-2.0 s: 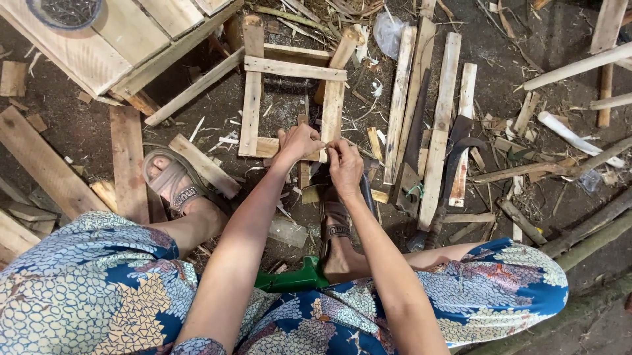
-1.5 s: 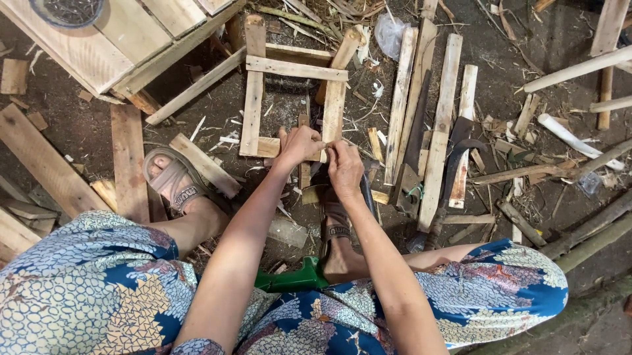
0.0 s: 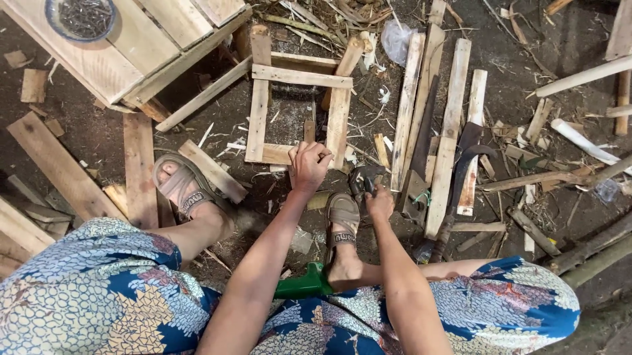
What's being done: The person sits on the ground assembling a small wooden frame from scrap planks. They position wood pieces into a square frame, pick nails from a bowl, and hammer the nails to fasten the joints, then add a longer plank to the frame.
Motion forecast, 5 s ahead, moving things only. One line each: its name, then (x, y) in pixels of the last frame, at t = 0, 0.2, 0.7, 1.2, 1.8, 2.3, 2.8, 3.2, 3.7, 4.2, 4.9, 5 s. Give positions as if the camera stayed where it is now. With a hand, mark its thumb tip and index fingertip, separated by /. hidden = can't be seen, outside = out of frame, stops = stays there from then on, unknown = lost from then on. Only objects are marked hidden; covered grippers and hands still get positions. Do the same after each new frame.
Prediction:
claw hammer with dark handle: (370, 195) (372, 195) (387, 179) (371, 169) (366, 169) (357, 163) (365, 162) (367, 163) (373, 158) (376, 159) (376, 162) (372, 163)
left hand: (333, 156)/(329, 155) (332, 156)/(329, 156) (333, 154)/(330, 154) (335, 149)/(332, 151) (332, 151)/(331, 152) (332, 152)/(330, 153) (331, 153)/(330, 149) (325, 141)/(325, 141) (320, 139)/(324, 140) (319, 140)/(322, 141) (326, 141)/(322, 147) (325, 139)/(320, 151)
right hand: (367, 195)/(375, 189) (371, 193)/(375, 190) (385, 154)/(382, 161) (364, 164)/(366, 174) (357, 166)/(359, 175) (349, 165)/(351, 164) (359, 159)/(362, 164) (362, 164)/(359, 177) (362, 152)/(364, 170) (369, 157)/(364, 179) (367, 162)/(365, 181) (370, 163)/(368, 180)

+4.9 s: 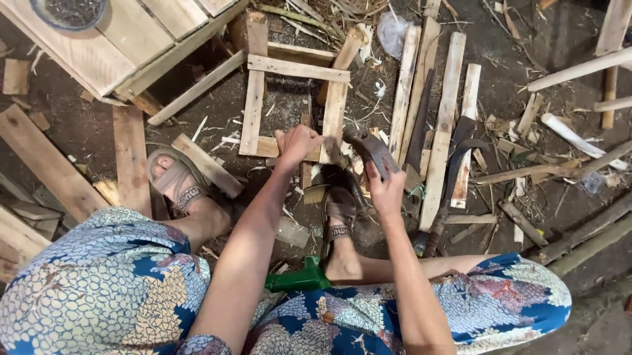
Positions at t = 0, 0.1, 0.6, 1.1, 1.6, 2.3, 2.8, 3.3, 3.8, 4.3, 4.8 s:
claw hammer with dark handle: (376, 162) (372, 162) (372, 164) (361, 167) (352, 162) (390, 161) (376, 159) (376, 166) (331, 223) (320, 206) (325, 203)
left hand: (322, 138)/(319, 144) (322, 136)/(317, 148) (335, 149)/(317, 143) (318, 138)/(316, 146) (315, 144)/(317, 143) (314, 145)/(317, 146) (315, 142)/(319, 143) (314, 139)/(320, 142) (323, 137)/(314, 149) stops
right hand: (365, 161)/(364, 180) (368, 162)/(366, 179) (368, 161)/(363, 181) (361, 163)/(358, 178) (344, 158)/(349, 166) (385, 152)/(375, 170) (369, 151)/(362, 170) (370, 161)/(367, 179) (374, 196)/(356, 201) (348, 167)/(337, 178) (354, 169)/(343, 178)

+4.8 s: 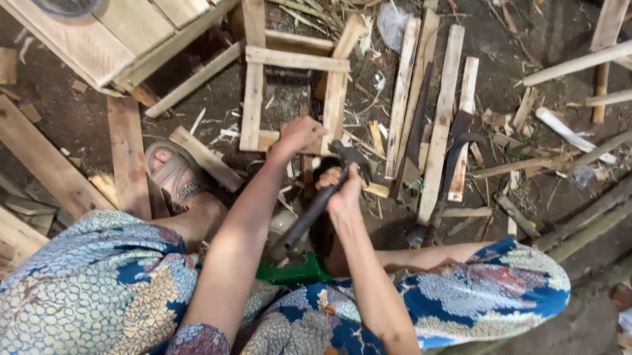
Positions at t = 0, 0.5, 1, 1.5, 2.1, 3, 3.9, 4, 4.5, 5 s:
small wooden stool frame: (294, 93) (294, 95) (299, 82) (290, 84) (294, 85) (290, 81) (285, 80) (284, 80) (284, 87) (287, 86)
claw hammer with dark handle: (326, 195) (339, 200) (402, 96) (409, 148) (398, 135) (390, 131) (356, 136) (338, 145) (349, 150) (362, 138)
left hand: (326, 131)/(318, 143) (323, 133)/(312, 144) (310, 143)/(307, 149) (310, 134)/(317, 147) (303, 136)/(316, 145) (307, 142)/(290, 143) (303, 131)/(301, 136) (306, 127)/(305, 132) (306, 132)/(303, 140) (305, 132)/(299, 143)
right hand: (356, 162)/(345, 171) (376, 167)/(363, 173) (388, 101)/(394, 98) (366, 185)/(369, 176) (359, 157)/(365, 151) (356, 166)/(362, 157) (342, 144)/(345, 144) (345, 147)/(341, 133) (349, 152)/(346, 159) (353, 133)/(335, 124)

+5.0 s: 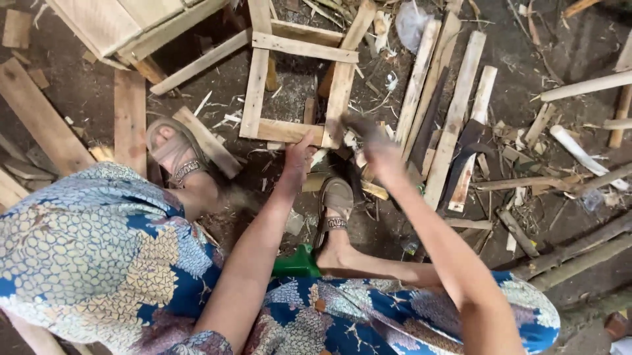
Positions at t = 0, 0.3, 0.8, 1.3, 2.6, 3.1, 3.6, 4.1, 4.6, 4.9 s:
small wooden stool frame: (299, 81) (299, 79) (297, 78) (301, 80) (304, 90) (311, 98) (319, 100) (331, 99) (323, 93) (318, 92)
claw hammer with dark handle: (370, 141) (385, 146) (387, 143) (358, 144) (378, 188) stops
left hand: (312, 129)/(306, 140) (313, 126)/(311, 139) (312, 129)/(311, 136) (315, 126)/(314, 141) (237, 117)/(240, 113) (252, 122)/(257, 125) (262, 128)/(265, 132) (273, 28)/(261, 29) (286, 23)/(283, 26) (274, 35)/(272, 24)
right hand: (362, 135)/(345, 124) (381, 124)/(374, 138) (384, 121)/(374, 131) (349, 143)/(350, 156) (328, 128)/(344, 126) (339, 145)/(341, 135) (346, 143)/(348, 133) (358, 144)/(357, 136) (353, 139)/(350, 134) (348, 135)/(348, 131)

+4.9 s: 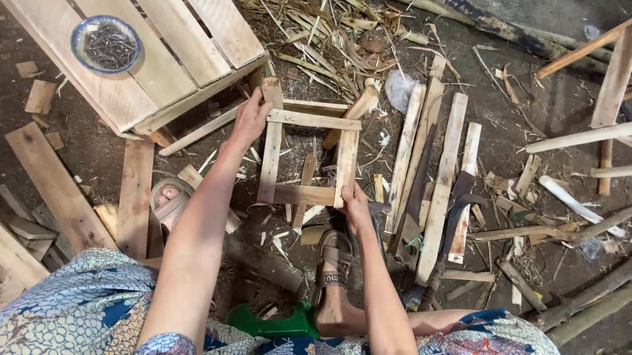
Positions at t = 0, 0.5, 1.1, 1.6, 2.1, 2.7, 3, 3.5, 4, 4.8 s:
left hand: (270, 105)/(268, 94) (282, 105)/(266, 88) (286, 124)/(270, 91) (296, 109)/(274, 86) (288, 103)/(263, 91) (269, 124)/(256, 117) (264, 119)/(249, 107) (265, 134)/(271, 136) (265, 135)/(271, 141) (265, 156)/(268, 167)
right hand: (343, 185)/(343, 181) (344, 184)/(344, 182) (342, 180)/(342, 177) (338, 179)/(339, 179) (336, 180)/(337, 179) (338, 177)/(338, 176) (342, 164)/(363, 156) (301, 95)/(300, 92) (303, 98)/(301, 95) (341, 172)/(341, 169)

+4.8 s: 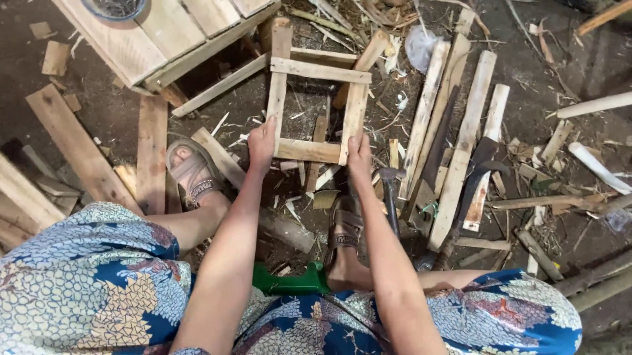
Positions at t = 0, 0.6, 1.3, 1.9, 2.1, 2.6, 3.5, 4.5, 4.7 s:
left hand: (274, 117)/(277, 129) (266, 117)/(269, 123) (271, 125)/(267, 128) (249, 139)/(262, 145) (252, 138)/(261, 144) (273, 79)/(253, 66) (292, 64)/(286, 47) (273, 112)/(254, 107) (271, 114)/(254, 106)
right hand: (352, 133)/(352, 132) (368, 138)/(358, 139) (331, 172)/(337, 166) (327, 176)/(332, 178) (329, 177)/(333, 180) (374, 147)/(363, 146) (355, 146)/(358, 147) (368, 108)/(390, 94) (372, 123)/(386, 126)

